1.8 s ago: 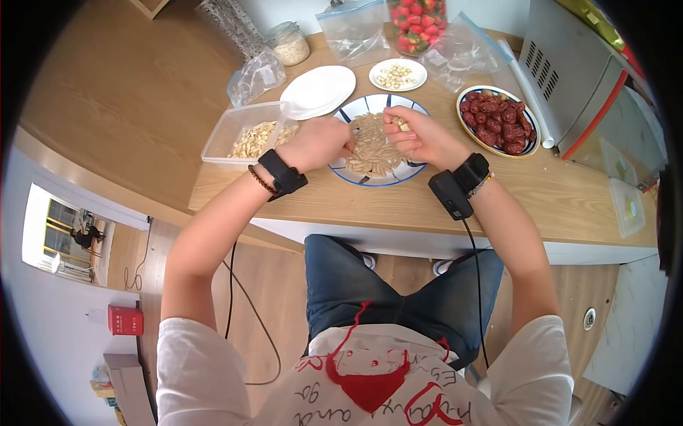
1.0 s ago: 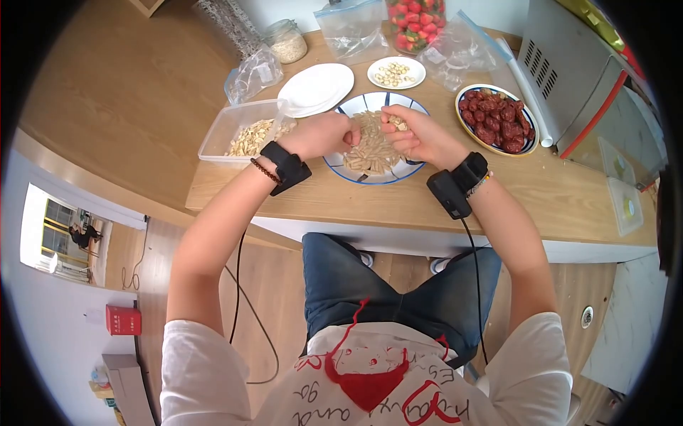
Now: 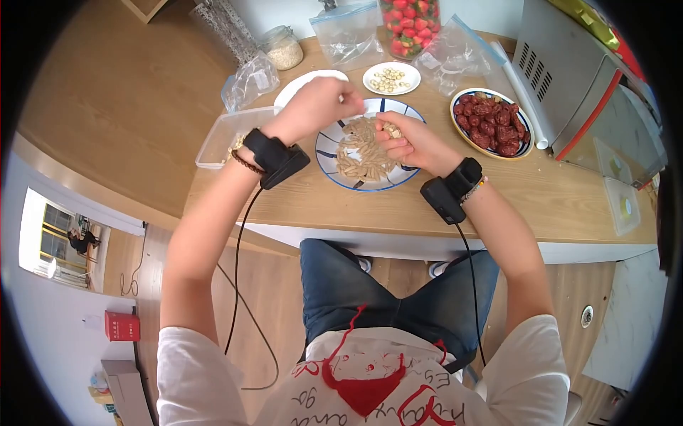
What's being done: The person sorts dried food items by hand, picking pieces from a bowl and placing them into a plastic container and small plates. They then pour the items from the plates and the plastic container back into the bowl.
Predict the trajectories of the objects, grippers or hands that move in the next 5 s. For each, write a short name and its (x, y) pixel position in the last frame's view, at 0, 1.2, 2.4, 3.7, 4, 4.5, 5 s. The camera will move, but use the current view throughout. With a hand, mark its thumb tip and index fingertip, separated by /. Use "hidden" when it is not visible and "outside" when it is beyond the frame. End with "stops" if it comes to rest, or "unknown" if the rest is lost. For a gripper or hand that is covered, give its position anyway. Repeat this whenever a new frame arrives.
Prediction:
left hand: (360, 113)/(359, 111) (386, 108)/(386, 103) (357, 165)/(359, 161) (346, 162)/(346, 157) (347, 164)/(344, 161) (362, 118)/(358, 115) (338, 84)/(346, 81)

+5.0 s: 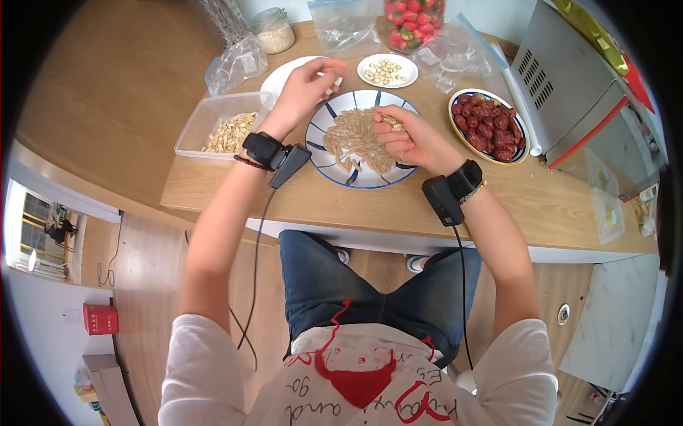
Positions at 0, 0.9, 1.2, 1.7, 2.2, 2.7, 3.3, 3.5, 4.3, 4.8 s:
handful of pale dried slices: (393, 124) (222, 101) hidden hidden hidden hidden hidden hidden hidden hidden
left hand: (338, 73)/(345, 69) (311, 103)/(314, 93) (298, 93)/(307, 83) (286, 81)/(307, 69) (287, 83)/(304, 71) (289, 84)/(307, 72) stops
right hand: (380, 110)/(380, 120) (198, 89)/(213, 105) (198, 92)/(209, 107) (371, 136)/(365, 118) (366, 114)/(358, 106) (399, 144)/(393, 137) (402, 142)/(402, 135) (400, 132)/(400, 130) (403, 139)/(408, 134) (396, 69)/(390, 88)

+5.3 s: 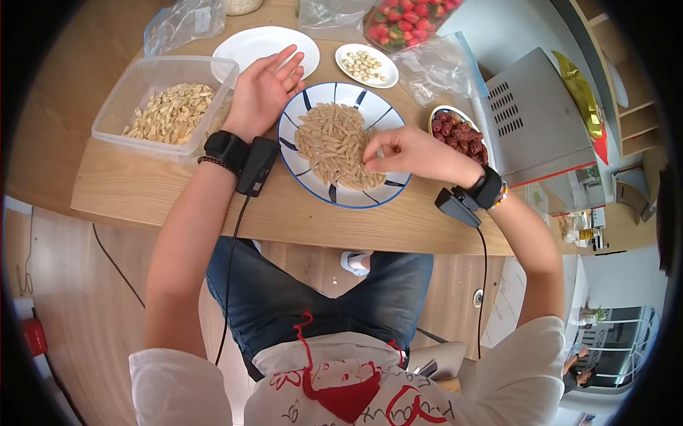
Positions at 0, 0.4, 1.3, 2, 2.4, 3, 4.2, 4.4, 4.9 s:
right hand: (372, 166)/(371, 162) (372, 165)/(376, 164) (377, 99)/(369, 116) (373, 137)/(371, 131) (373, 139)/(373, 131) (372, 113)/(373, 110) (373, 132)/(374, 125) (367, 139)/(367, 132) (356, 140)/(360, 133)

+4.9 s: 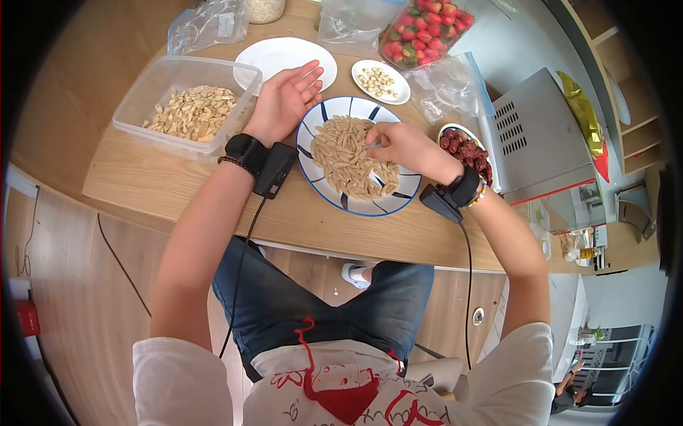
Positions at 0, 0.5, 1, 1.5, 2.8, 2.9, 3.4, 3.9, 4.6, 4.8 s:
right hand: (369, 153)/(372, 146) (369, 163)/(373, 157) (397, 121)/(397, 132) (369, 137)/(371, 132) (367, 173)/(364, 159) (367, 181)/(363, 163) (383, 169)/(384, 165) (372, 165)/(376, 159) (389, 137)/(401, 147) (411, 105)/(417, 121)

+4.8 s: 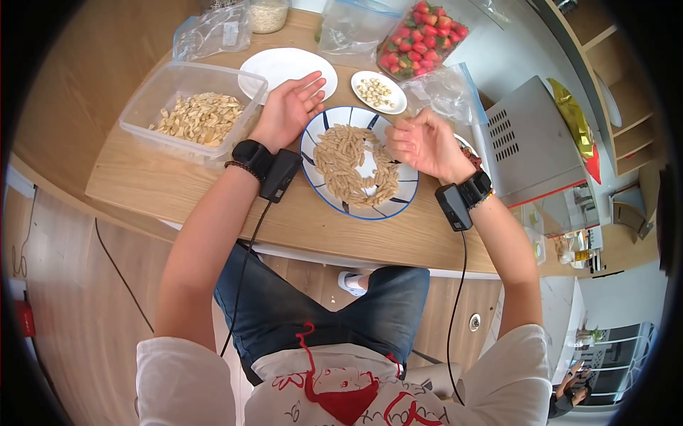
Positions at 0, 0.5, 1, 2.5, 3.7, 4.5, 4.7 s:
right hand: (408, 115)/(414, 129) (279, 33)/(292, 45) (286, 72)/(282, 80) (378, 166)/(376, 158) (366, 152)/(369, 149) (375, 153)/(374, 149) (375, 153)/(374, 148)

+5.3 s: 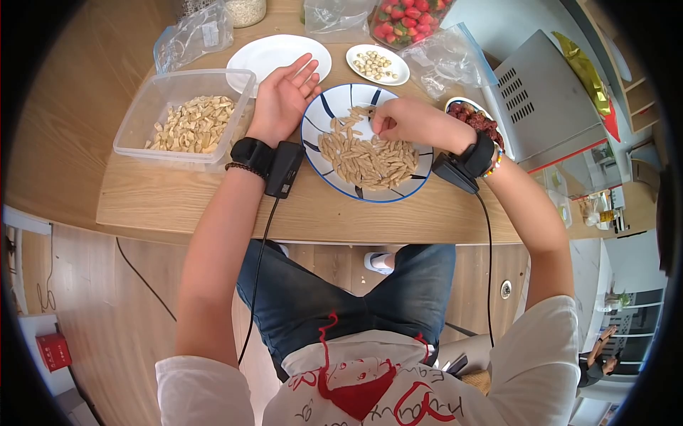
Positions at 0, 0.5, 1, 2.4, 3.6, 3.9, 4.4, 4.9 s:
right hand: (383, 136)/(384, 129) (382, 136)/(384, 128) (381, 130)/(383, 128) (364, 144)/(361, 134) (353, 137)/(356, 129) (374, 140)/(370, 135) (372, 146)/(367, 132) (400, 98)/(388, 99)

